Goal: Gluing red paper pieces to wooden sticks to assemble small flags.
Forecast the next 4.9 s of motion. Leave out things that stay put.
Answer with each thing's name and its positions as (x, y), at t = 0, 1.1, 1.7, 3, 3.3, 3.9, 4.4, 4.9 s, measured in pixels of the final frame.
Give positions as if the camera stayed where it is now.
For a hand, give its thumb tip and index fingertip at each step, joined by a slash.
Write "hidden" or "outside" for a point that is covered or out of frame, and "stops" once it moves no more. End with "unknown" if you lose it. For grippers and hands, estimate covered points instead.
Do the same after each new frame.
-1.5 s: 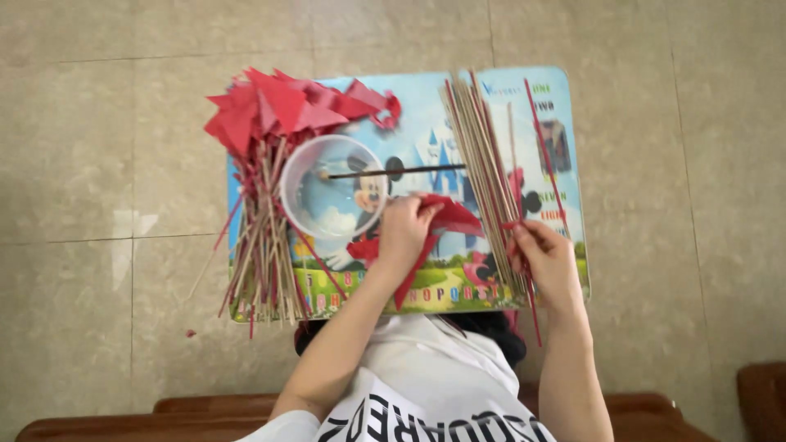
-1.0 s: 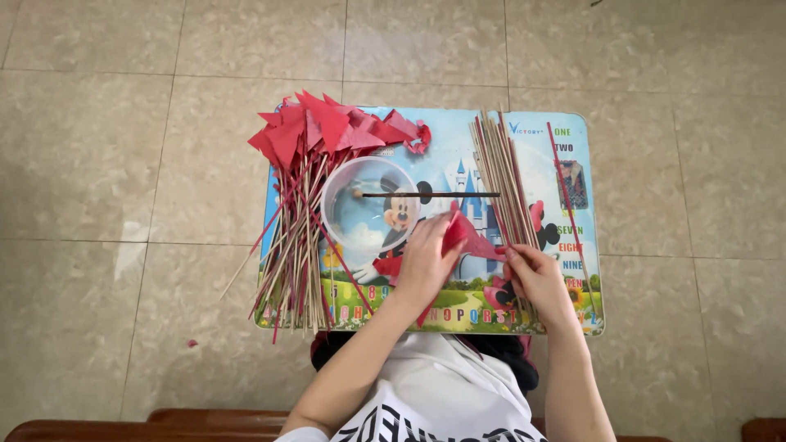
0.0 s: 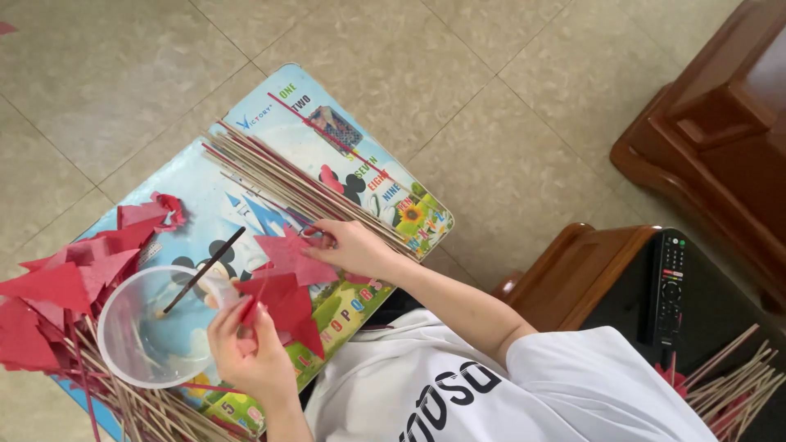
red triangular paper piece: (273, 292) (249, 301) (139, 306) (139, 332) (141, 333) (148, 331) (168, 319) (169, 355)
thin red-sided wooden stick: (322, 235) (270, 236) (283, 249) (255, 296) (256, 300) (249, 312) (250, 308) (300, 278)
small stack of red paper triangles: (290, 309) (225, 378) stops
left hand: (258, 308)/(244, 300) (227, 332)/(185, 300) (175, 314)/(172, 296) (170, 312)/(160, 290) (169, 311)/(163, 291) (176, 312)/(172, 296) (159, 327)/(145, 297) (134, 380)/(126, 330)
right hand: (305, 254)/(307, 236) (275, 269)/(269, 261) (313, 269)/(298, 272) (313, 297)/(301, 296) (308, 301)/(296, 302) (276, 305)/(255, 288) (269, 291)/(253, 284) (266, 290)/(241, 288)

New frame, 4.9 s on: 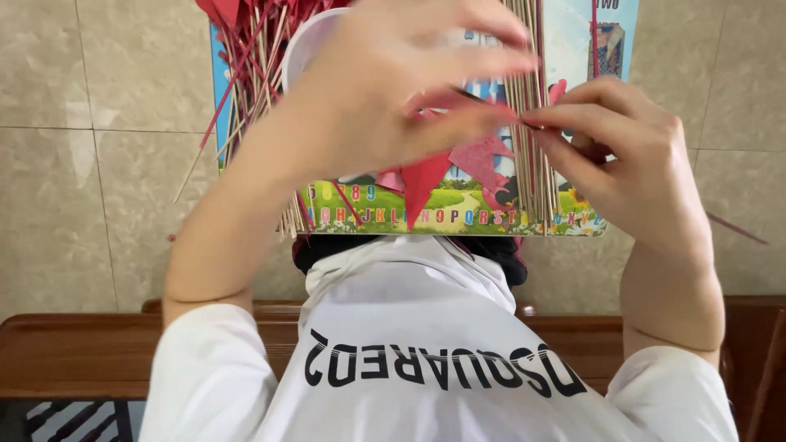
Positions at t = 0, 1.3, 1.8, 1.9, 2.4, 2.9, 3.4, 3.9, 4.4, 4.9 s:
red triangular paper piece: (452, 103) (478, 102) (473, 140) (473, 140) (487, 115) (482, 125) (506, 103) (500, 108) (506, 104) (518, 89)
thin red-sided wooden stick: (604, 161) (618, 145) (611, 144) (610, 143) (601, 121) (607, 116) (624, 111) (632, 101) stops
left hand: (483, 96)/(497, 41) (511, 102)/(505, 93) (509, 122)/(497, 110) (507, 121)/(497, 109) (507, 120)/(501, 101) (483, 114)/(488, 96) (475, 100)/(478, 83) (484, 91)/(493, 74) (485, 90)/(497, 74) (493, 83)/(497, 70)
right hand: (546, 137)/(541, 113) (562, 139)/(537, 121) (567, 140)/(543, 128) (568, 140)/(545, 127) (570, 117)/(562, 103) (556, 109)/(565, 93) (593, 110)/(588, 93) (601, 103)/(602, 92) (605, 104)/(605, 92) (598, 106)/(603, 92)

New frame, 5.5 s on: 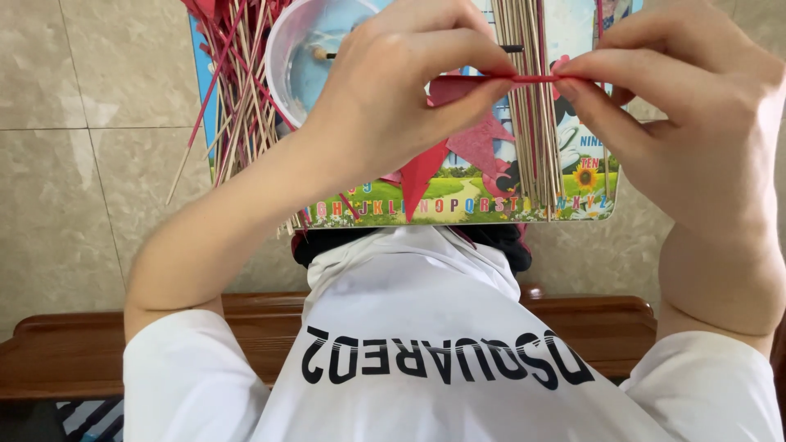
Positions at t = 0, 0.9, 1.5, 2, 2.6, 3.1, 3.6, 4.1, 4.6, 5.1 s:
red triangular paper piece: (473, 86) (526, 76) (487, 72) (482, 82) (520, 78) (550, 79) (522, 76) (510, 72) (547, 84) (541, 78)
thin red-sided wooden stick: (617, 81) (624, 75) (631, 69) (627, 72) (643, 81) (627, 80) (634, 90) (642, 91) (639, 89) (642, 83)
left hand: (497, 94)/(501, 71) (523, 89)/(529, 56) (532, 74)/(530, 65) (532, 79)/(521, 57) (469, 83)/(465, 63) (526, 87)/(537, 57) (477, 77)/(473, 62) (447, 56)/(465, 34) (507, 105)/(523, 75) (504, 95)/(517, 66)
right hand: (581, 79)/(586, 66) (581, 94)/(579, 70) (585, 101)/(588, 73) (601, 102)/(591, 72) (632, 109)/(630, 85) (604, 108)/(599, 90) (624, 118)/(616, 95) (616, 115)/(608, 92) (594, 122)/(593, 96) (598, 104)/(595, 81)

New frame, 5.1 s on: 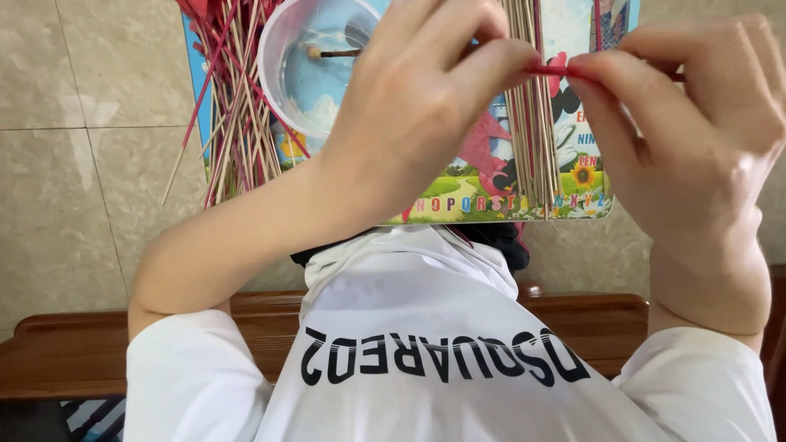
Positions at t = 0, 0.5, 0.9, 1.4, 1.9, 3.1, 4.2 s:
red triangular paper piece: (540, 71) (524, 57) outside (523, 4) (526, 12) hidden hidden
thin red-sided wooden stick: (645, 76) (648, 67) (646, 19) (565, 32) (565, 72) (197, 56) hidden
left hand: (502, 89)/(516, 59) (454, 69)/(455, 50) (491, 102)/(484, 89) (591, 124)/(596, 78) (575, 134)/(581, 116) (198, 50)/(183, 30) (216, 50)/(206, 43)
right hand: (598, 98)/(596, 74) (623, 98)/(617, 67) (629, 60)/(634, 24) (560, 45)/(564, 35) (583, 40)/(556, 49) (631, 58)/(617, 52) (536, 84)/(555, 70)

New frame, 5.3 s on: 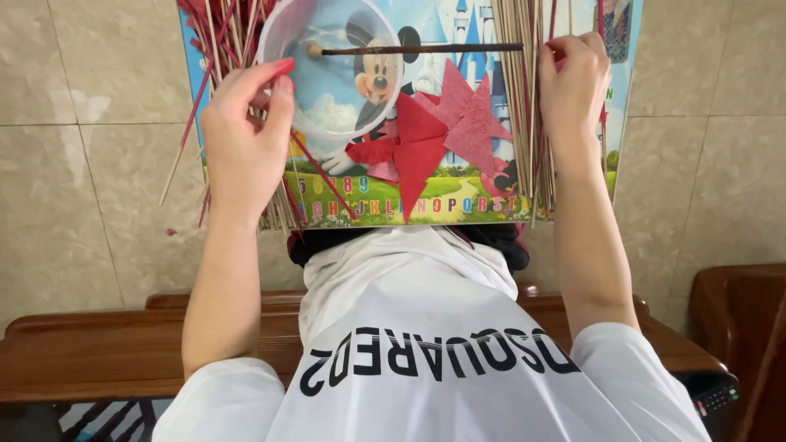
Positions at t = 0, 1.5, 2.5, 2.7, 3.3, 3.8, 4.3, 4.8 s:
thin red-sided wooden stick: (551, 31) (284, 103) (283, 104) (285, 103) (294, 106) (298, 108) (293, 107) (286, 107)
dark-handled glue brush: (416, 49) (404, 50) (431, 122) (433, 99) (458, 70) (488, 36) (489, 44) (466, 82)
left hand: (286, 80)/(288, 66) (292, 117)/(306, 111) (283, 120)/(282, 114) (284, 120)/(283, 114) (291, 125)/(290, 116) (293, 126)/(293, 118) (290, 126)/(289, 116) (287, 124)/(280, 115)
right hand: (547, 50)/(551, 49) (425, 77)/(415, 45) (483, 153)/(459, 136) (481, 139)/(459, 123) (502, 106)/(490, 86) (530, 79)/(518, 53) (526, 95)/(510, 73) (513, 121)/(501, 101)

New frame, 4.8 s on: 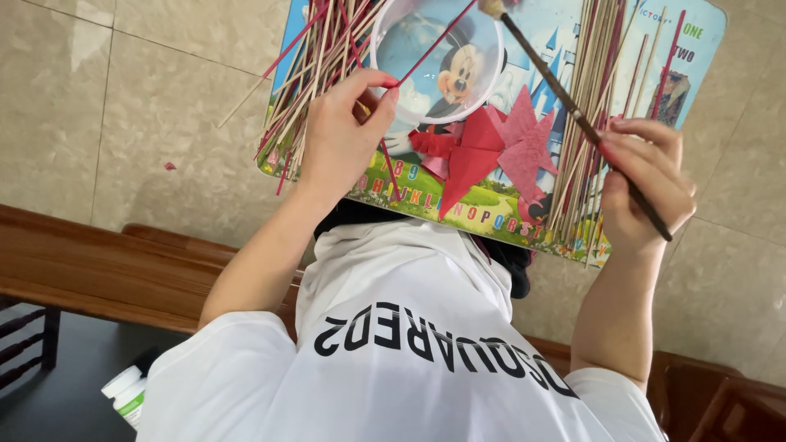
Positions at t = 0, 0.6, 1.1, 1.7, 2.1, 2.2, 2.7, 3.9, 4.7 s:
thin red-sided wooden stick: (402, 81) (403, 83) (401, 84) (400, 88) (398, 88) (397, 87) (398, 86) (450, 97) (681, 242)
dark-handled glue brush: (577, 117) (546, 133) (539, 140) (539, 150) (562, 122) (543, 141) (545, 129) (515, 73) (460, 60)
small stack of red paper triangles: (475, 151) (475, 151) (475, 151) (475, 151) (475, 151) (475, 151) (475, 151) (475, 151) (493, 162)
left hand: (396, 96)/(392, 86) (395, 99)/(390, 85) (394, 99)/(388, 85) (393, 104)/(390, 88) (392, 103)/(387, 87) (392, 103)/(387, 87) (390, 102)/(386, 87) (442, 115)/(443, 101) (524, 185)/(523, 162)
right hand: (608, 164)/(606, 143) (585, 172)/(577, 151) (580, 175)/(570, 155) (582, 185)/(572, 165) (578, 175)/(572, 153) (566, 183)/(557, 165) (571, 174)/(562, 157) (580, 91)/(574, 71) (714, 218)/(683, 223)

